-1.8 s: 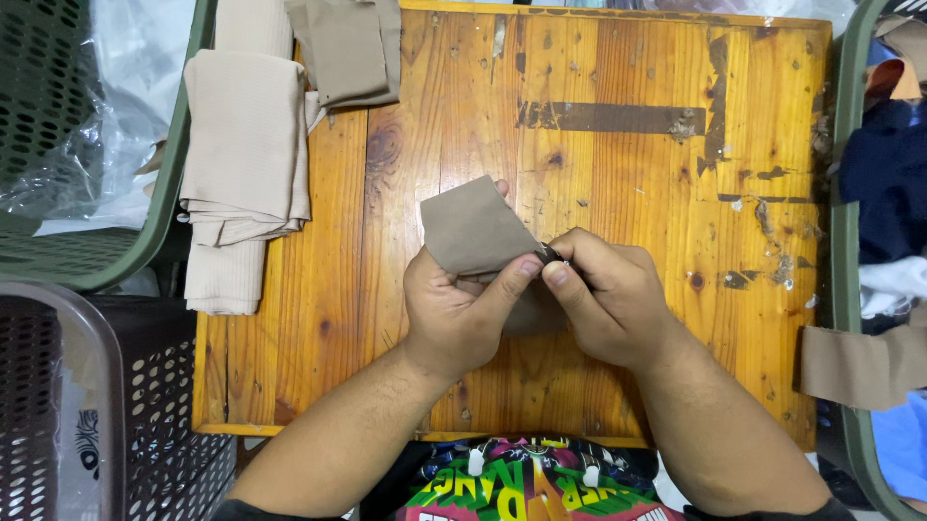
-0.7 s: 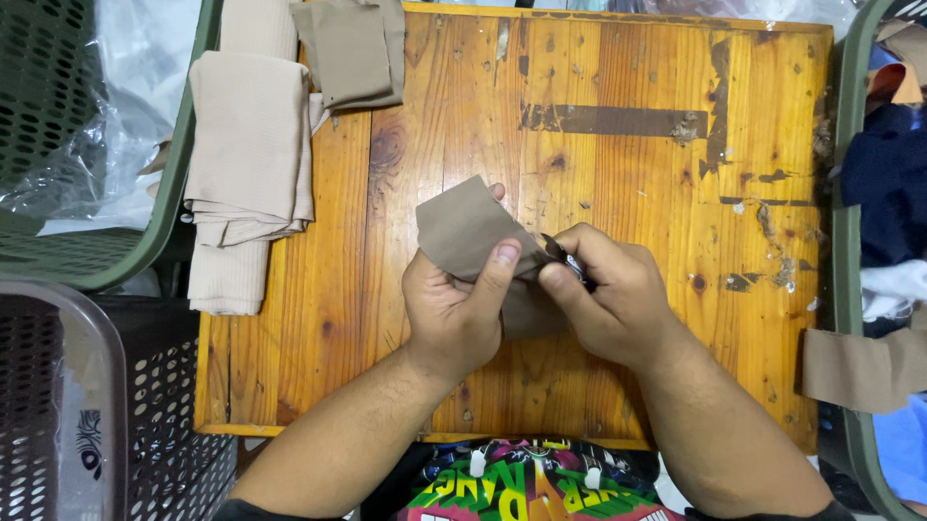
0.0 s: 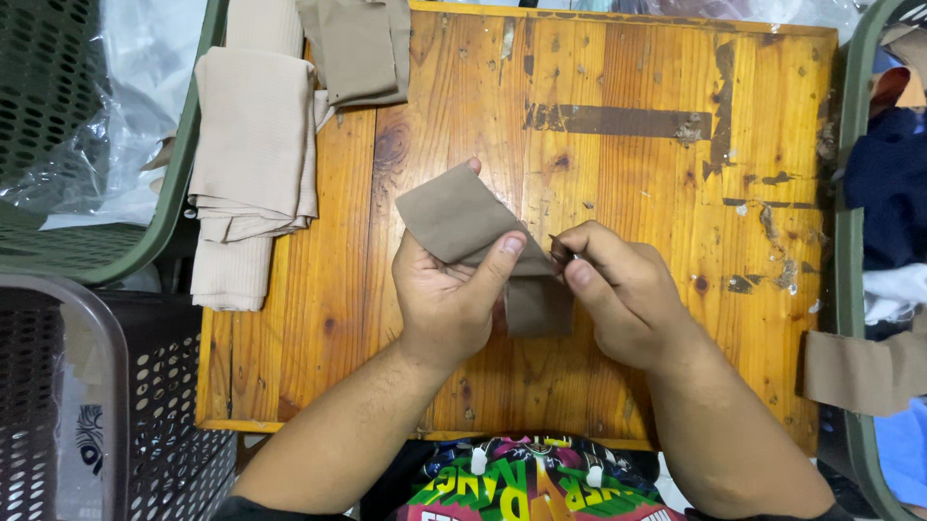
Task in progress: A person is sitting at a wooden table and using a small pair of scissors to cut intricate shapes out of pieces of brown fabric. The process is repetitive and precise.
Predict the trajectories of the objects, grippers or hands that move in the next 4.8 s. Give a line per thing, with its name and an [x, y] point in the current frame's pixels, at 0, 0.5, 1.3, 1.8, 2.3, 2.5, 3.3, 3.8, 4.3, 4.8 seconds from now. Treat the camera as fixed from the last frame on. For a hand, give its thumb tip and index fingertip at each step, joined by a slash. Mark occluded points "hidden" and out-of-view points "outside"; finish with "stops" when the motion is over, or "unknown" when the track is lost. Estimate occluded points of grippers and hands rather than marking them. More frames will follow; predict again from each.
brown fabric strip: [478, 234] [491, 238] [493, 240] [497, 245] [500, 245] [500, 245] [485, 241] stops
left hand: [517, 238]/[478, 198] [537, 249]/[507, 215] [532, 252]/[490, 183] [543, 263]/[514, 213] [541, 250]/[525, 213] [539, 253]/[525, 217] [517, 246]/[481, 175] [524, 248]/[483, 177] [523, 252]/[481, 183] [521, 253]/[473, 183]

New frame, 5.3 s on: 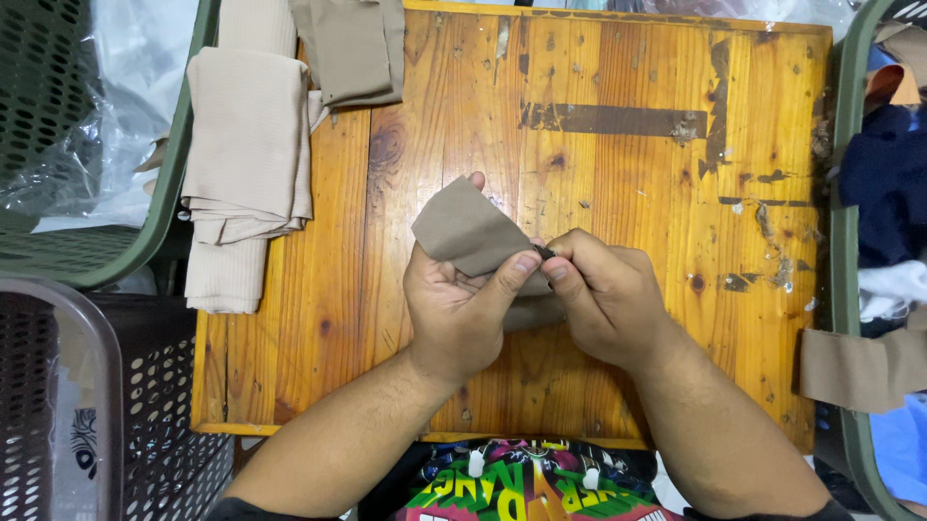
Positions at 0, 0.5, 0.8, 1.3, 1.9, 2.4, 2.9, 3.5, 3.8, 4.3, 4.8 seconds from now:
small black thread snips: [550, 256] [556, 252] [554, 254] [575, 249] [559, 253] stops
left hand: [526, 254]/[472, 182] [532, 263]/[485, 190] [527, 263]/[486, 192] [522, 253]/[495, 190] [522, 244]/[496, 215] stops
right hand: [560, 254]/[550, 279] [560, 256]/[549, 274] [558, 257]/[550, 276] [566, 250]/[558, 263] [556, 250]/[542, 258] [550, 257]/[545, 267] [556, 255]/[547, 277] [551, 256]/[545, 269] stops

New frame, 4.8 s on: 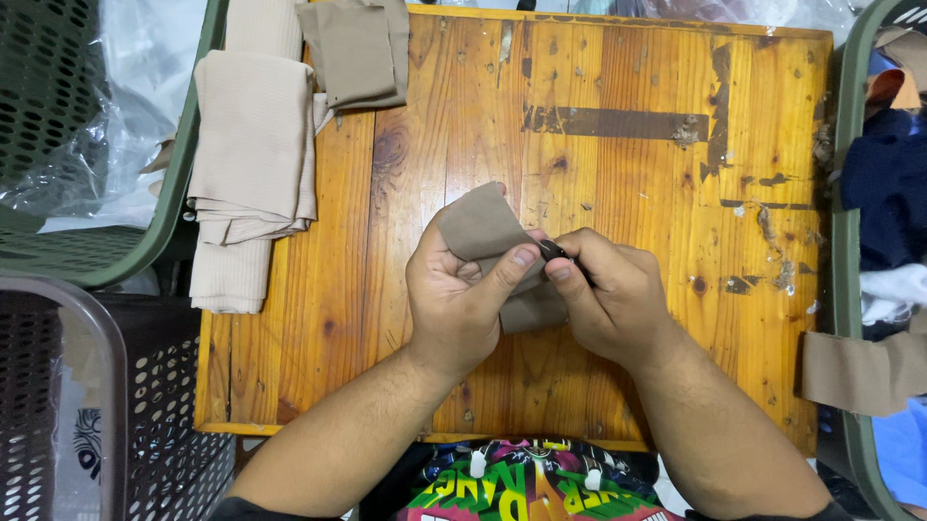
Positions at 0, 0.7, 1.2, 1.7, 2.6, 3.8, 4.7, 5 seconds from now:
left hand: [529, 243]/[502, 214] [523, 252]/[496, 197] [524, 247]/[505, 201] [521, 240]/[511, 222] [522, 247]/[515, 230] [519, 244]/[512, 227] [535, 256]/[532, 239] [536, 253]/[532, 236]

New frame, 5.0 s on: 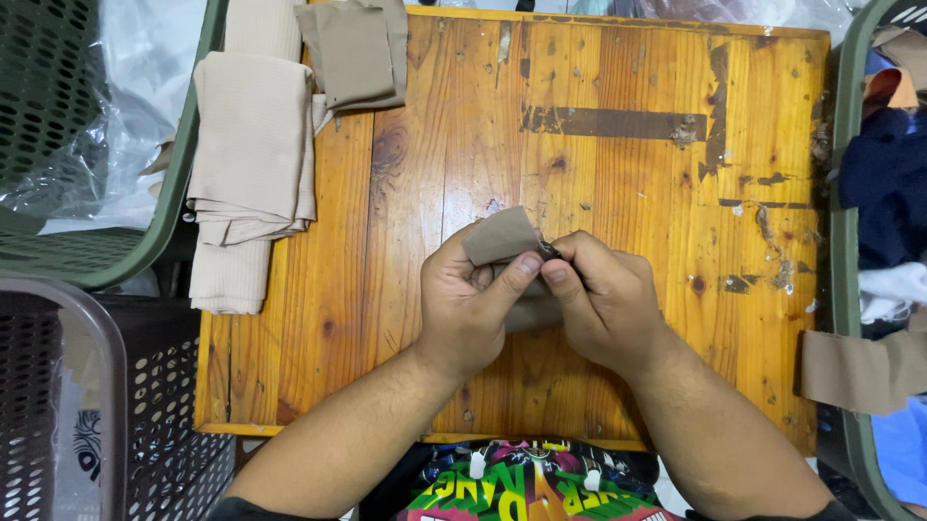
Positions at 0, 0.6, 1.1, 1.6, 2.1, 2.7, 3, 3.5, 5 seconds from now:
brown fabric strip: [510, 246] [513, 247] [518, 263] [520, 274] [523, 283] [524, 285] [526, 285] [527, 286] [534, 242]
small black thread snips: [555, 255] [559, 248] [568, 264] [559, 254] [555, 255] [553, 257] [552, 256] [564, 243] [611, 208]
left hand: [534, 252]/[530, 236] [533, 257]/[523, 240] [509, 235]/[505, 225] [529, 244]/[514, 232] [524, 246]/[515, 238] [524, 249]/[518, 244] [520, 248]/[521, 240] [535, 252]/[540, 244] [573, 276]/[580, 313]
right hand: [556, 259]/[548, 278] [571, 248]/[556, 279] [540, 265]/[546, 271] [547, 261]/[545, 262] [545, 258]/[541, 265] [549, 259]/[540, 273] [549, 260]/[539, 275] [568, 246]/[552, 272] [583, 212]/[576, 222]

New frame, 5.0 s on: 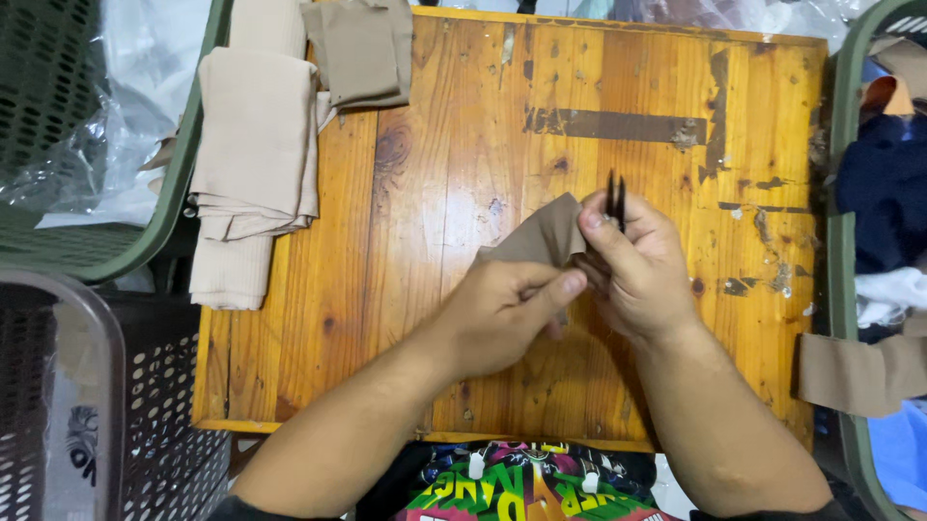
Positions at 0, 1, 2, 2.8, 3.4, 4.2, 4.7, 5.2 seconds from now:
brown fabric strip: [539, 239] [531, 222] [506, 224] [529, 263] [502, 264] [473, 255] [470, 239] [469, 236]
small black thread snips: [616, 207] [602, 244] [590, 235] [594, 239] [586, 242] [533, 279] stops
left hand: [578, 272]/[584, 310] [558, 229]/[599, 225] [529, 240]/[532, 236] [524, 234]/[531, 237] [510, 227]/[509, 228] [498, 218]/[501, 214] [502, 242]/[489, 189] [502, 244]/[494, 182]
right hand: [588, 210]/[581, 220] [564, 257]/[566, 268] [549, 235]/[556, 224] [552, 248]/[554, 244] [548, 247]/[547, 245] [546, 246]/[500, 272] [541, 251]/[508, 281] [536, 252]/[501, 272]

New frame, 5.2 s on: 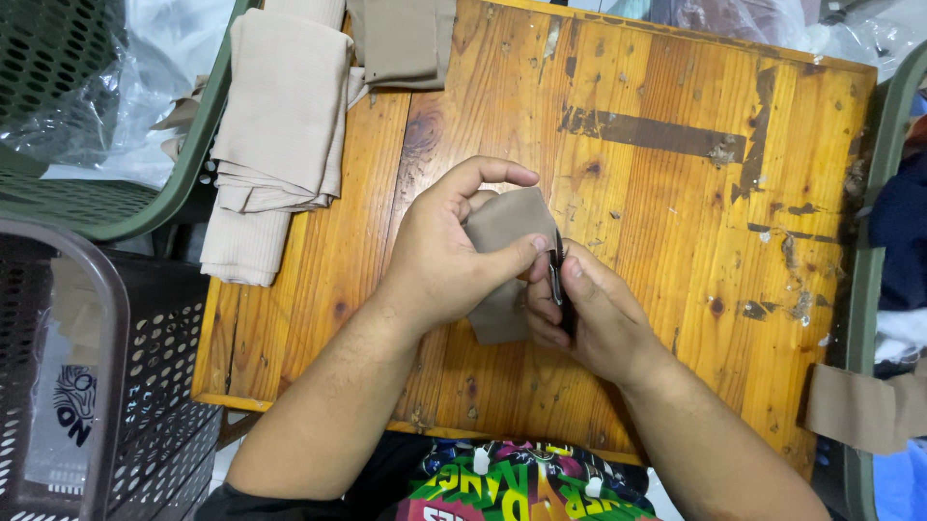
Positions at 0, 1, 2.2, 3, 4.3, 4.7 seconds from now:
brown fabric strip: [505, 236] [509, 234] [509, 234] [516, 241] [526, 255] [528, 260]
left hand: [539, 247]/[538, 183] [542, 245]/[539, 174] [545, 240]/[536, 174] [547, 250]/[544, 178] [542, 221]/[551, 225] [543, 228]/[547, 234]
right hand: [571, 259]/[530, 275] [568, 262]/[533, 289] [562, 260]/[546, 291] stops

